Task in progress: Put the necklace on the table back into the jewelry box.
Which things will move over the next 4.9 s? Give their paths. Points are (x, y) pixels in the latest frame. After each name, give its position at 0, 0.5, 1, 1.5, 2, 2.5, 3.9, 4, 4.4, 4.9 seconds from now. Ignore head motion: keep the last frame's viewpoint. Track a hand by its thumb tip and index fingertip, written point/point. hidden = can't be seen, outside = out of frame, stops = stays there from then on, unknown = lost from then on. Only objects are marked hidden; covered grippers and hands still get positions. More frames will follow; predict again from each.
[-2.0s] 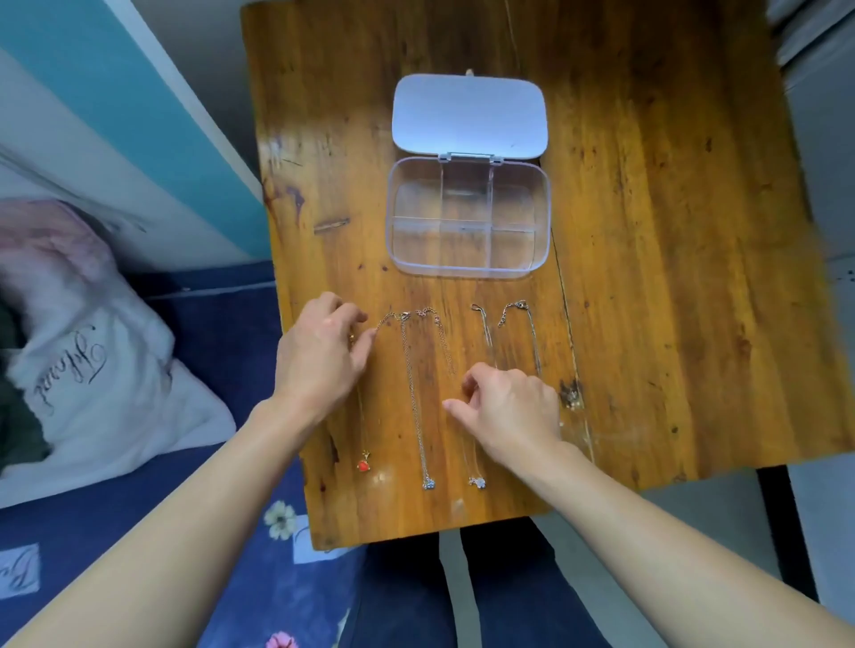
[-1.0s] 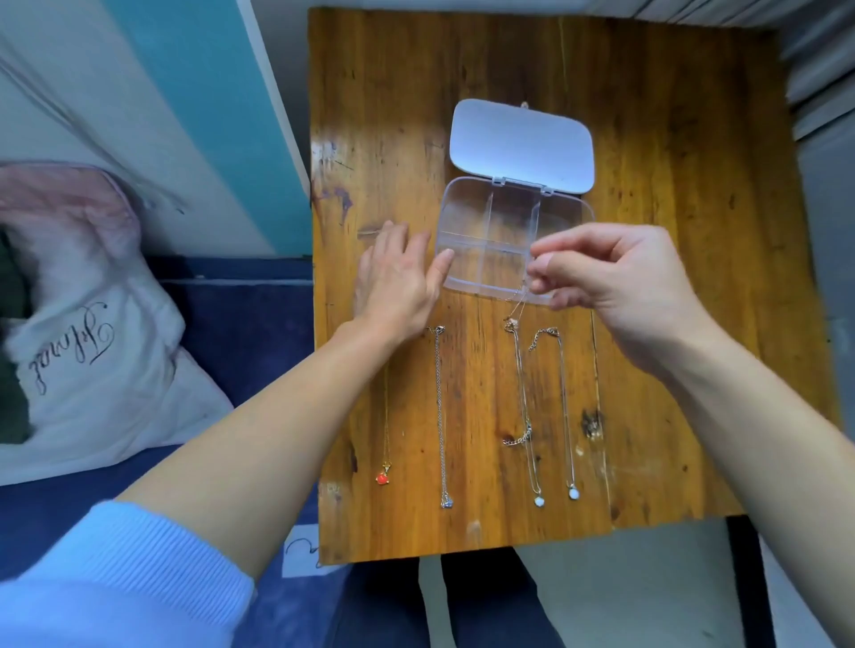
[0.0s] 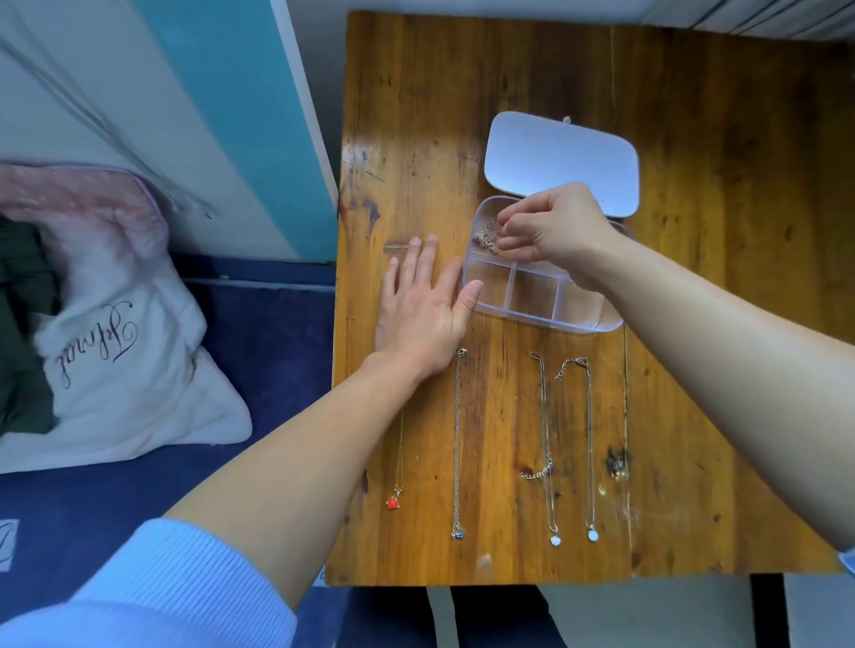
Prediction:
gold necklace with red pendant: (399, 441) (399, 441) (401, 431) (422, 378) (528, 264) (511, 289) (494, 284) stops
silver necklace with small crystal pendant: (457, 441) (457, 441) (457, 441) (457, 441) (457, 441) (457, 441) (597, 329) (600, 307) (567, 258) (545, 273)
left hand: (472, 279)/(455, 253) (430, 316)/(411, 308) (415, 424)/(400, 440) (431, 386)/(422, 402) (509, 202)/(512, 212) (511, 255)/(504, 266) (482, 292)/(453, 266) stops
right hand: (509, 225)/(501, 227) (525, 350)/(521, 345) (497, 403)/(505, 408) (495, 404)/(506, 408) (494, 402)/(505, 404) (496, 401)/(506, 402) (607, 307)/(603, 298) (627, 274)/(622, 261) (598, 230)/(589, 222) (584, 298)/(576, 290)

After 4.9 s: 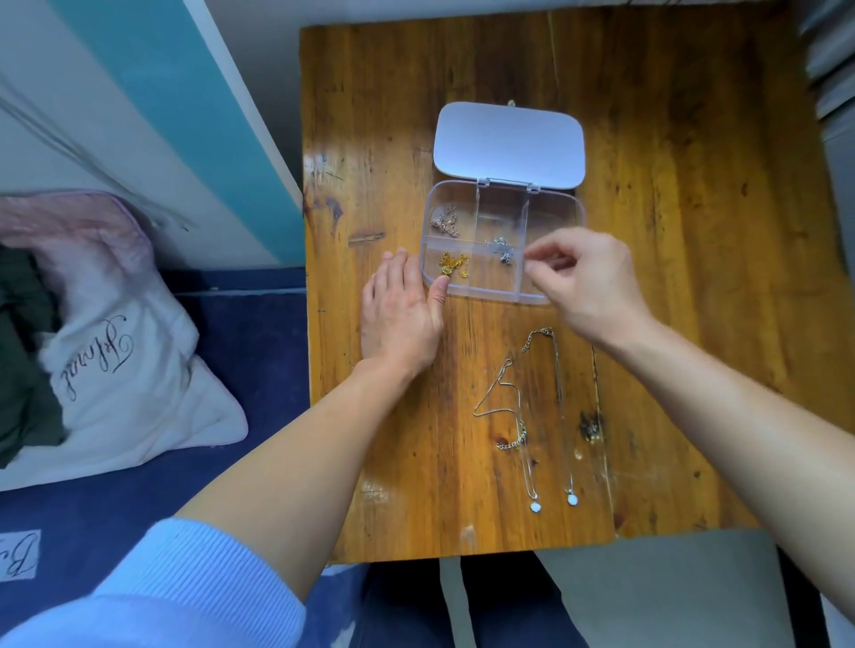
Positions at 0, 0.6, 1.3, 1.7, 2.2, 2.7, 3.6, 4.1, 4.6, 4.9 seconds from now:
silver necklace with small crystal pendant: (502, 250) (502, 250) (502, 250) (502, 250) (502, 250) (502, 250) (502, 250) (502, 250) (502, 242) (509, 226)
silver necklace with round white pendant: (510, 421) (509, 417) (499, 417) (522, 321) (561, 188) (603, 183) (584, 244) (550, 281) (583, 241) (583, 241)
right hand: (530, 265)/(523, 258) (508, 408)/(509, 408) (499, 415)/(509, 423) (558, 251)/(571, 259) (615, 89)/(605, 81) (662, 74)/(651, 69) (630, 190)/(615, 183) (560, 261)/(544, 261) (506, 239)/(511, 240) (513, 187)/(516, 192)

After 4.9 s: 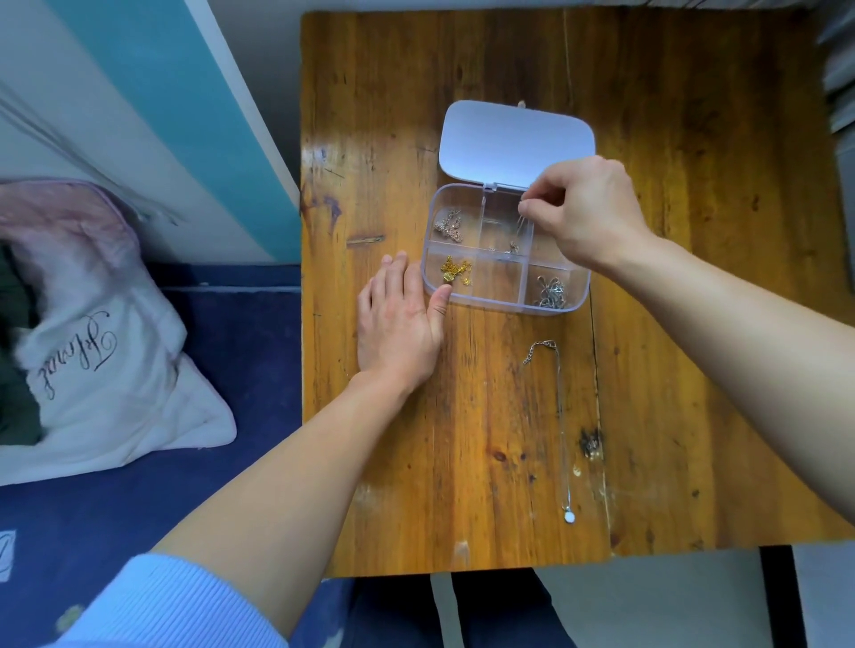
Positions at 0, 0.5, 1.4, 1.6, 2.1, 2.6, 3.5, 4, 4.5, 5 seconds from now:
silver necklace with round white pendant: (560, 421) (560, 421) (564, 434) (566, 427) (654, 417) (762, 412) (828, 361) (822, 374) (790, 356) (798, 296)
left hand: (440, 285)/(411, 258) (441, 283)/(414, 256) (540, 363)/(554, 350) (535, 345)/(548, 337) (547, 352)/(563, 358) (701, 355)/(693, 321) (790, 257)/(796, 263) (853, 305)/(836, 295) (794, 249)/(777, 257) (715, 217)/(693, 224)
right hand: (522, 195)/(525, 200) (559, 265)/(560, 256) (564, 510)/(567, 520) (579, 510)/(580, 524) (738, 465)/(744, 460) (835, 441)/(838, 435) (828, 449)/(849, 452) (825, 453)/(835, 454) (813, 441)/(823, 442) (785, 350)/(783, 352)

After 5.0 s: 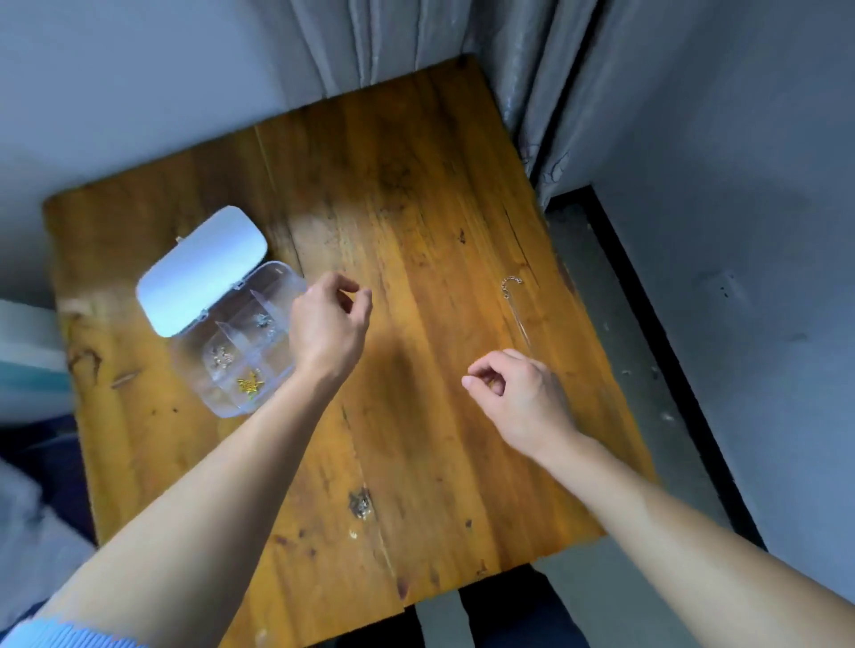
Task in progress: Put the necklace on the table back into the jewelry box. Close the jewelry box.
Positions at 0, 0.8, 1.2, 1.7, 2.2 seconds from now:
clear jewelry box with white lid: (240, 334) (240, 334) (226, 339) (229, 355) (231, 356)
left hand: (363, 284)/(357, 291) (143, 365)/(147, 353) (136, 364)/(145, 351) (133, 375)/(153, 372) (154, 393)/(155, 374)
right hand: (465, 379)/(470, 379) (238, 267)/(261, 287) (236, 258)/(243, 233) (271, 330)/(258, 309) (283, 360)/(271, 330)

